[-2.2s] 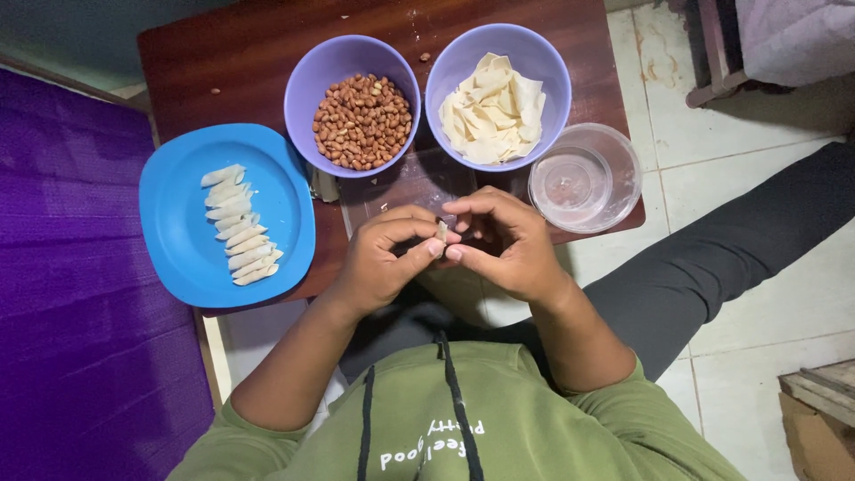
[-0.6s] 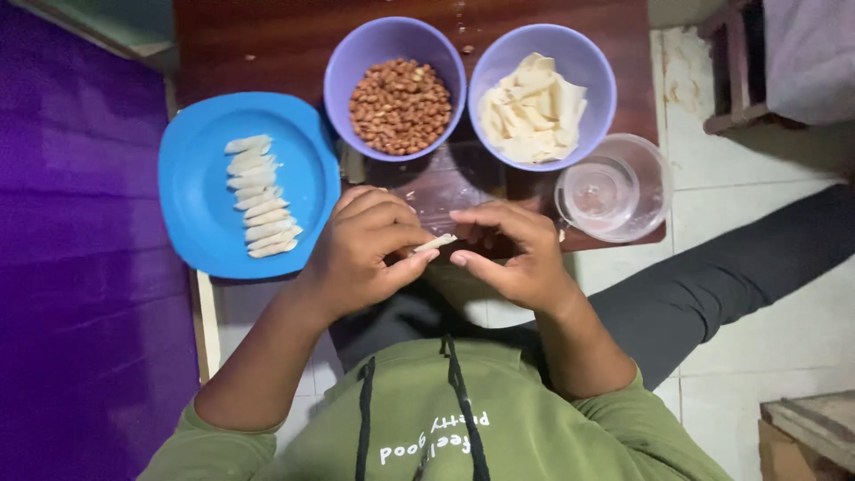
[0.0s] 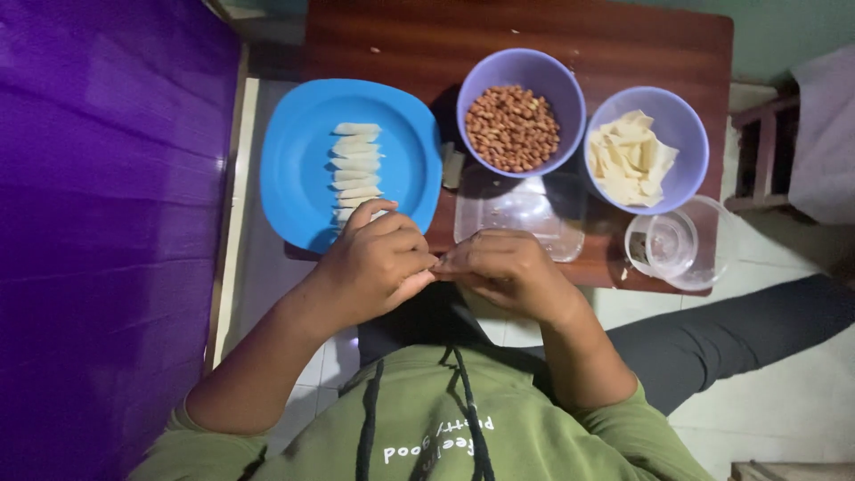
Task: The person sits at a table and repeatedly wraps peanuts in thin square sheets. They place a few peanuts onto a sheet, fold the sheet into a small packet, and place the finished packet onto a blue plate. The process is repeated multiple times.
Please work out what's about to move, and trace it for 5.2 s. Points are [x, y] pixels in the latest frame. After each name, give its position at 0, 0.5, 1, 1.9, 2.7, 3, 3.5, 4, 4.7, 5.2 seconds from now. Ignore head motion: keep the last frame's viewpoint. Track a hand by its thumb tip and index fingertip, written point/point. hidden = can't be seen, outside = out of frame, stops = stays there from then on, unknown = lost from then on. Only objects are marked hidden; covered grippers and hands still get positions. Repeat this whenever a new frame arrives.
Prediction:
rolled white pastry packet: [436, 265] [378, 255] [347, 182] [363, 114] [367, 119] [364, 122] [352, 115] [361, 117] stops
left hand: [433, 271]/[426, 270] [378, 263]/[378, 257] [346, 185]/[348, 172] [337, 115]/[344, 104] [336, 118]/[345, 116] [336, 114]/[343, 115] [323, 132]/[341, 116] [362, 166]/[375, 133] [506, 226]/[526, 196] [580, 257]/[616, 195]
right hand: [445, 277]/[445, 278] [373, 250]/[376, 257] [355, 178]/[369, 178] [376, 105]/[368, 106] [386, 122]/[374, 119] [385, 127]/[372, 120] [373, 124]/[362, 115] [402, 201]/[388, 181] [631, 254]/[630, 226] [650, 223]/[649, 191]

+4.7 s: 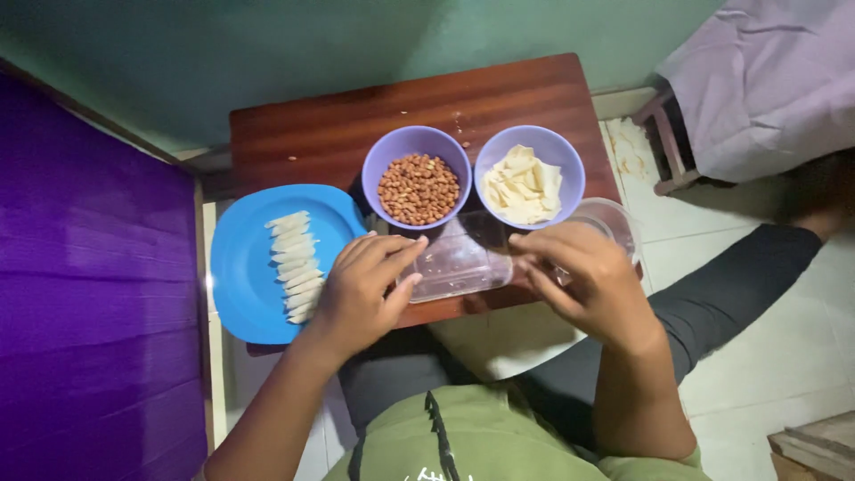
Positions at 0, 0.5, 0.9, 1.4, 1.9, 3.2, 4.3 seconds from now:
thin square pastry sheet: hidden hidden hidden hidden hidden [504, 201] [537, 191]
left hand: [420, 276]/[425, 247] [499, 283]/[504, 224] [500, 270]/[505, 213] [495, 275]/[500, 218] [488, 278]/[494, 222] [496, 298]/[494, 242] [506, 262]/[479, 188]
right hand: [525, 271]/[513, 248] [546, 237]/[539, 210] [541, 234]/[532, 213] [528, 239]/[520, 219] [526, 235]/[520, 217] [498, 216]/[502, 212] [554, 177]/[549, 179]

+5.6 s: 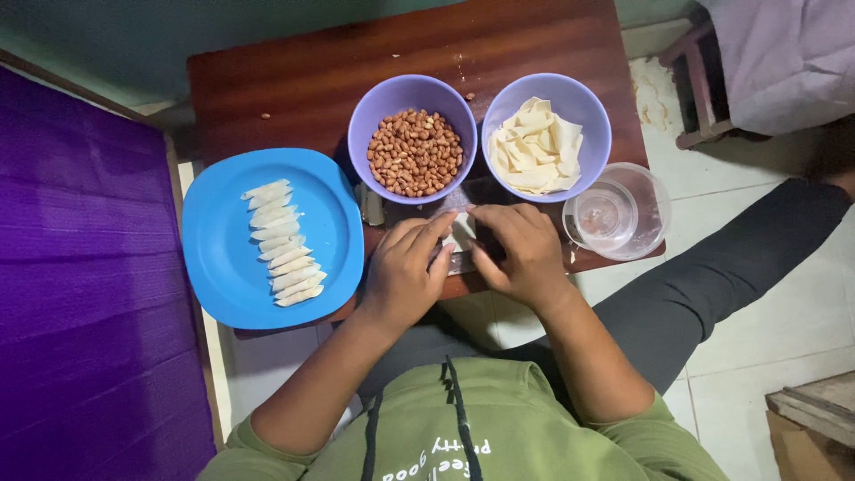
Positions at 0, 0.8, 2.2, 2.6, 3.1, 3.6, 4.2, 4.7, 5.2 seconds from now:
left hand: [449, 245]/[457, 211] [452, 244]/[453, 232] [454, 247]/[455, 228] [452, 245]/[453, 221] [450, 247]/[451, 237] [451, 248]/[452, 237] [452, 249]/[454, 234] [452, 249]/[453, 224] [454, 248]/[458, 229]
right hand: [468, 243]/[472, 209] [465, 240]/[473, 221] [468, 240]/[471, 223] [468, 240]/[476, 223] [466, 241]/[478, 226] [464, 246]/[470, 238] stops

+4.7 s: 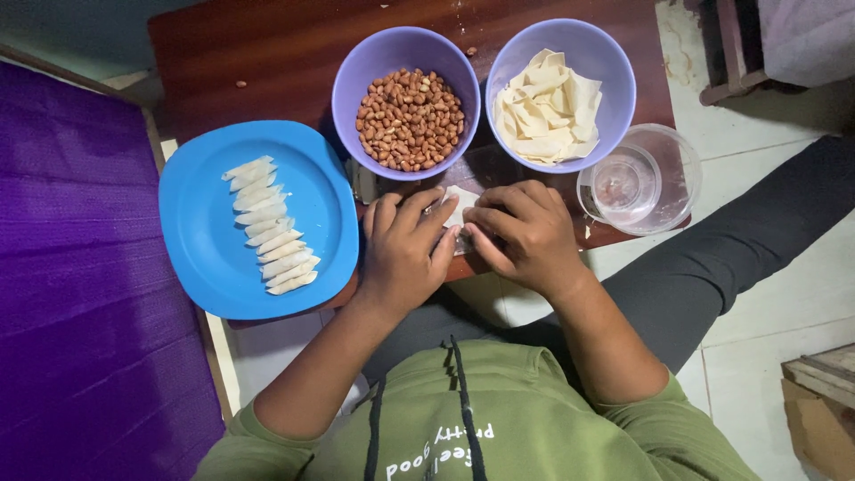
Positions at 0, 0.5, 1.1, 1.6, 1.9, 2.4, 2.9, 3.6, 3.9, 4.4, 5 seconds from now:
left hand: [455, 229]/[455, 202] [457, 228]/[460, 206] [461, 229]/[465, 209] [460, 232]/[463, 217] [462, 232]/[461, 216] [463, 236]/[462, 217] [458, 233]/[458, 213] [459, 235]/[454, 224] [459, 235]/[459, 220] [448, 239]/[451, 224] [389, 145]/[390, 92]
right hand: [468, 225]/[474, 216] [470, 221]/[479, 217] [469, 224]/[478, 218] [470, 221]/[479, 217] [470, 221]/[478, 217] [472, 221]/[477, 217] [473, 223]/[480, 219] [476, 223]/[479, 217] [479, 222]/[479, 212] [456, 162]/[437, 148] [409, 124]/[402, 92]

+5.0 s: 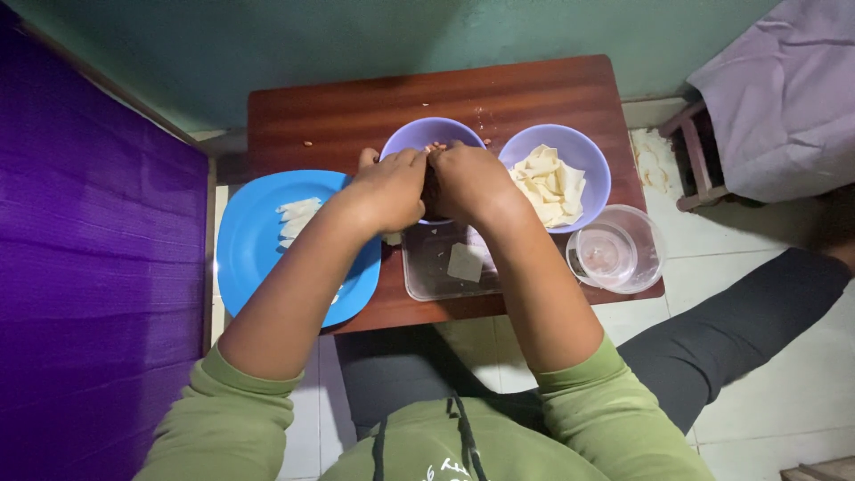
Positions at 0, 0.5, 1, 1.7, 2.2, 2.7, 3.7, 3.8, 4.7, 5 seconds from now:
single peanut: [307, 143] [307, 143] [307, 143] [307, 143] [307, 143] [307, 143] [292, 149] [290, 150] [329, 130] [417, 166]
left hand: [415, 203]/[422, 164] [418, 190]/[421, 164] [409, 192]/[415, 176] [416, 174]/[421, 166] [413, 200]/[425, 180] [284, 141]/[290, 128] [280, 160]/[301, 151] [277, 159]/[295, 155] [324, 146]/[336, 146] [409, 169]/[413, 165]
right hand: [435, 187]/[432, 163] [435, 186]/[434, 164] [438, 181]/[439, 179] [430, 179]/[430, 160] [436, 189]/[424, 166] [338, 136]/[339, 136] [338, 144]/[328, 150] [334, 147]/[321, 150] [352, 147]/[337, 136] [476, 138]/[464, 138]

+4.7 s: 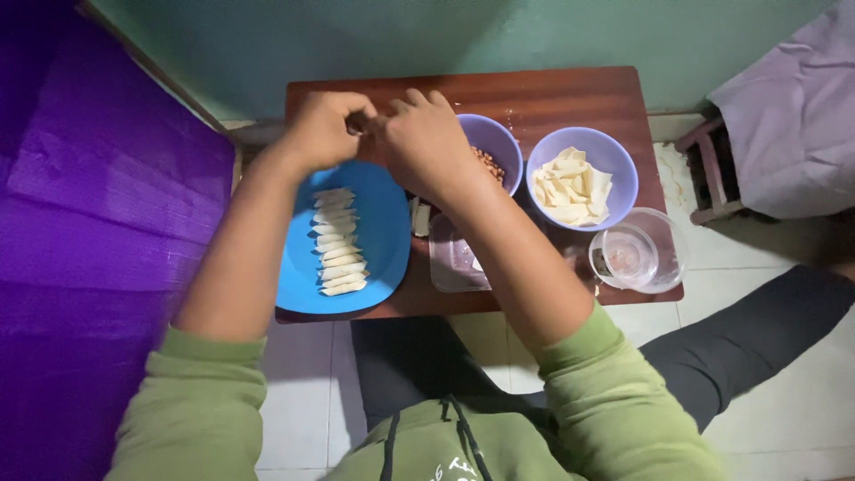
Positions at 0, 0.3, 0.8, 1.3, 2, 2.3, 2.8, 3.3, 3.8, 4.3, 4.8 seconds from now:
single peanut: [369, 120] [452, 159] hidden hidden hidden hidden hidden hidden hidden hidden hidden
small bunch of peanuts: hidden hidden hidden hidden hidden hidden hidden hidden [463, 155] [466, 177] [462, 171]
left hand: [362, 135]/[374, 136] [446, 161]/[450, 157] [499, 119]/[500, 127] [497, 124]/[495, 112] [435, 183]/[430, 175] [437, 184]/[442, 154] [443, 196]/[444, 166] [443, 182]/[448, 156] [449, 166]/[455, 146] [448, 196]/[449, 178] [448, 180]/[453, 178]
right hand: [390, 137]/[376, 126] [511, 134]/[499, 134] [531, 112]/[537, 121] [523, 143]/[525, 135] [466, 209]/[471, 177] [454, 198]/[457, 158] [453, 182]/[461, 160] [462, 173]/[463, 172] [461, 171]/[457, 153] [471, 200]/[470, 185] [471, 180]/[463, 169]

